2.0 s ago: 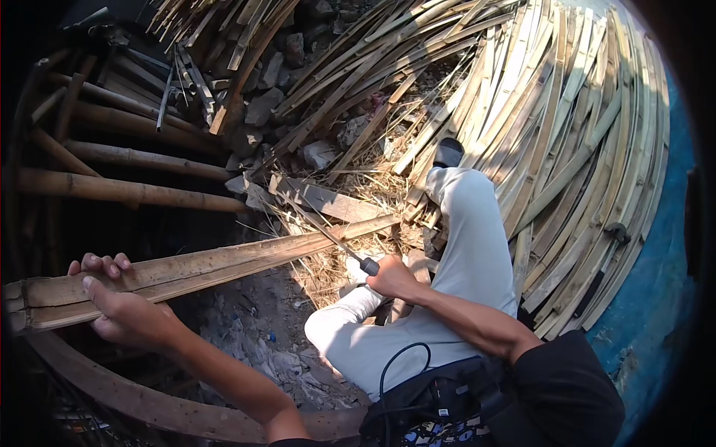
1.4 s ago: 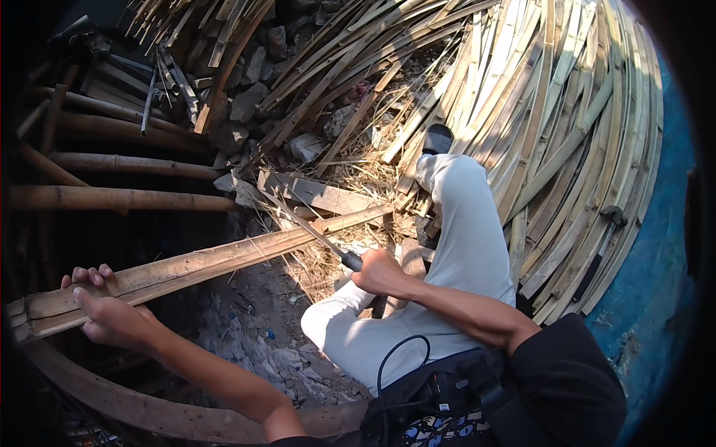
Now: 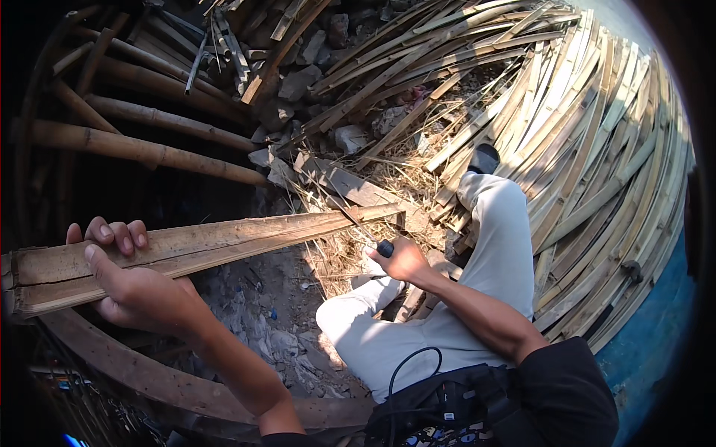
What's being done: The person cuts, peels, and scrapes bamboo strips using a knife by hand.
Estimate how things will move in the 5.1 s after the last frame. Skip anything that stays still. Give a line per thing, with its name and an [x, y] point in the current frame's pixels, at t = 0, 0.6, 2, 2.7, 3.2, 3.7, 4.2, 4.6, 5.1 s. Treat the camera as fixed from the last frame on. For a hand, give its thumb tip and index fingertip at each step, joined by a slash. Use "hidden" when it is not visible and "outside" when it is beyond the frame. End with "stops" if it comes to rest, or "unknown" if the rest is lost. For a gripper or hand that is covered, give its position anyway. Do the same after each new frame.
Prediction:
black-handled long knife: [362, 227] [395, 241] [336, 241] [364, 237] [329, 239] [351, 244] [364, 228] [384, 228] [395, 222]
wide split bamboo strip: [229, 241] [249, 232] [252, 254] [253, 261] [249, 259] [252, 259] [257, 262] [267, 261] [281, 256]
left hand: [94, 233]/[87, 213] [97, 232]/[92, 213] [94, 271]/[87, 260] [103, 282]/[96, 273] [102, 285]/[97, 274] [102, 290]/[97, 278] [106, 295]/[101, 286] [103, 302]/[98, 291] [94, 301]/[86, 290]
right hand: [368, 249]/[394, 260] [390, 259]/[403, 262] [358, 259]/[376, 276] [370, 247]/[386, 270] [346, 256]/[366, 274] [358, 252]/[374, 272] [378, 251]/[373, 245] [385, 237]/[401, 246] [402, 226]/[417, 238]

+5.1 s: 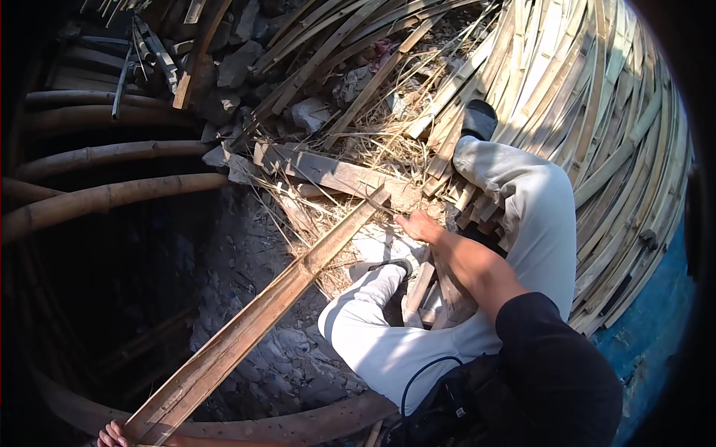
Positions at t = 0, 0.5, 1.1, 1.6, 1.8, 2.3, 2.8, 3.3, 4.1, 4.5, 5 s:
black-handled long knife: [386, 210] [406, 206] [403, 208] [412, 212] [394, 213] [339, 253] [315, 178] [270, 181] [301, 163] [303, 151] [339, 132]
wide split bamboo strip: [266, 307] [280, 295] [283, 292] [275, 295] [254, 311] [201, 317] [171, 342] [152, 353] [146, 338] [136, 313] [148, 285]
left hand: outside/[96, 441] [98, 435]/[84, 423] [96, 435]/[82, 424] unknown
right hand: [396, 215]/[415, 223] [421, 223]/[424, 224] [420, 223]/[423, 222] [429, 226]/[433, 226] [406, 229]/[410, 234] [363, 275]/[381, 269] [334, 226]/[341, 202] [304, 231]/[312, 216] [317, 221]/[331, 202] [321, 214]/[337, 199] [354, 184]/[369, 169]

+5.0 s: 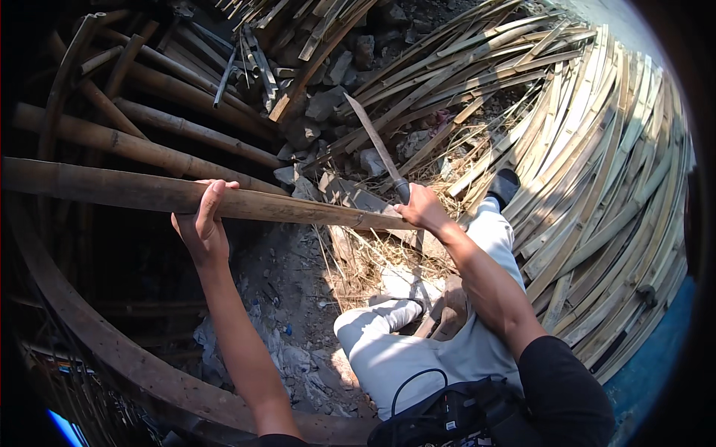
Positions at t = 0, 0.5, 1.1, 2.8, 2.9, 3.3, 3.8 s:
black-handled long knife: [390, 167] [419, 232] [421, 229] [428, 261] [424, 264] [458, 249] [421, 252]
wide split bamboo strip: [241, 203] [259, 193] [270, 185] [301, 226] [297, 229] [318, 220] [287, 234]
left hand: [218, 182]/[216, 181] [200, 163]/[199, 161] [202, 153]/[200, 151] [181, 205]/[184, 215] [177, 210]/[181, 220] [198, 207]/[201, 217] [184, 222]/[186, 231]
right hand: [393, 205]/[405, 198] [431, 250]/[456, 246] [431, 249]/[454, 247] [443, 275]/[447, 276] [437, 278]/[439, 278] [470, 262]/[470, 262] [427, 269]/[433, 270]

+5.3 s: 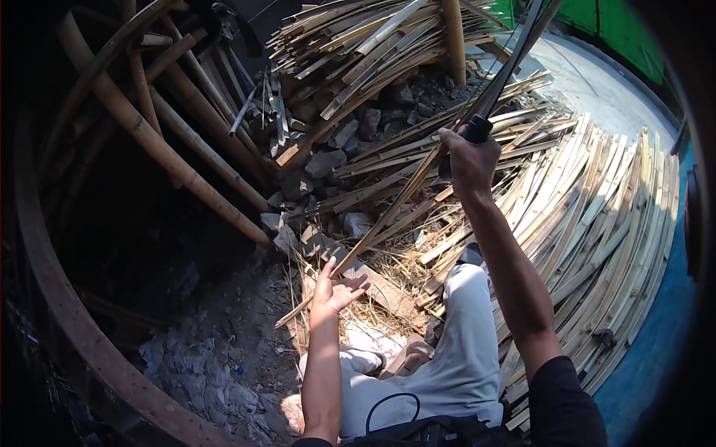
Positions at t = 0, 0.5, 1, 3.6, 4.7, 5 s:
black-handled long knife: [492, 95] [364, 48] outside hidden [418, 150] [416, 141]
wide split bamboo strip: [403, 196] [363, 163] [346, 152] [422, 162] [295, 184] [325, 113]
thin bamboo sliver: hidden hidden [230, 156] [308, 295] hidden hidden
left hand: [331, 255]/[352, 264] [378, 180]/[366, 164] [268, 160]/[271, 162] [312, 325]/[310, 321] [195, 45]/[200, 31] outside
right hand: [445, 128]/[456, 134] [345, 89]/[362, 87] outside [434, 61]/[435, 50] [366, 217]/[368, 179] [351, 179]/[357, 181]

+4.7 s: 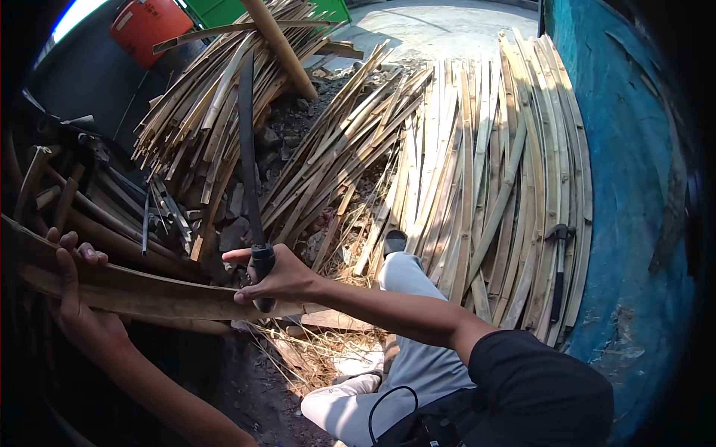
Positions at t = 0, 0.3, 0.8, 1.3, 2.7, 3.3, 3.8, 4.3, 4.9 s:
black-handled long knife: [254, 212] [246, 208] [296, 154] [395, 142] [509, 229] [381, 202] [338, 260] [320, 249] [351, 231]
wide split bamboo strip: [173, 299] [161, 241] [265, 165] [341, 175] hidden hidden hidden hidden hidden
left hand: [66, 247]/[64, 227] [63, 141]/[66, 124] [313, 381]/[262, 363] [267, 376]/[251, 372] [357, 265]/[370, 275] outside [296, 373]/[303, 374] [317, 271]/[317, 276] [326, 258]/[316, 254]
right hand: [241, 290]/[232, 258] [212, 270]/[222, 265] [266, 150]/[271, 166] [374, 125]/[376, 141] [495, 211]/[496, 213] [366, 226]/[374, 229] [321, 252]/[322, 254] [308, 263]/[310, 264] [336, 250]/[339, 252]

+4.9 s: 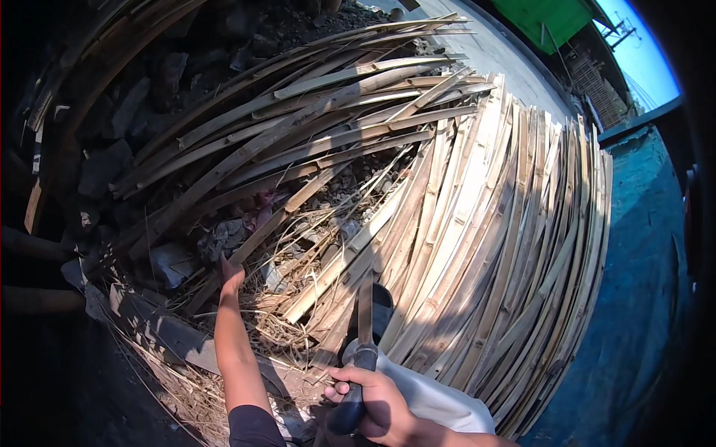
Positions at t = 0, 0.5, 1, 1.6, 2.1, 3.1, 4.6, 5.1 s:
black-handled long knife: [365, 341] [338, 366] [330, 365] [342, 320] [290, 362] [328, 416] outside [352, 382]
left hand: [224, 264]/[209, 250] [217, 270]/[207, 262] [206, 350]/[214, 357] outside outside unknown
right hand: [325, 377]/[331, 384] [308, 392]/[315, 399] [296, 365]/[300, 366] [318, 304]/[299, 303] [271, 340]/[261, 354] [297, 418]/[272, 411] outside [306, 384]/[302, 391]

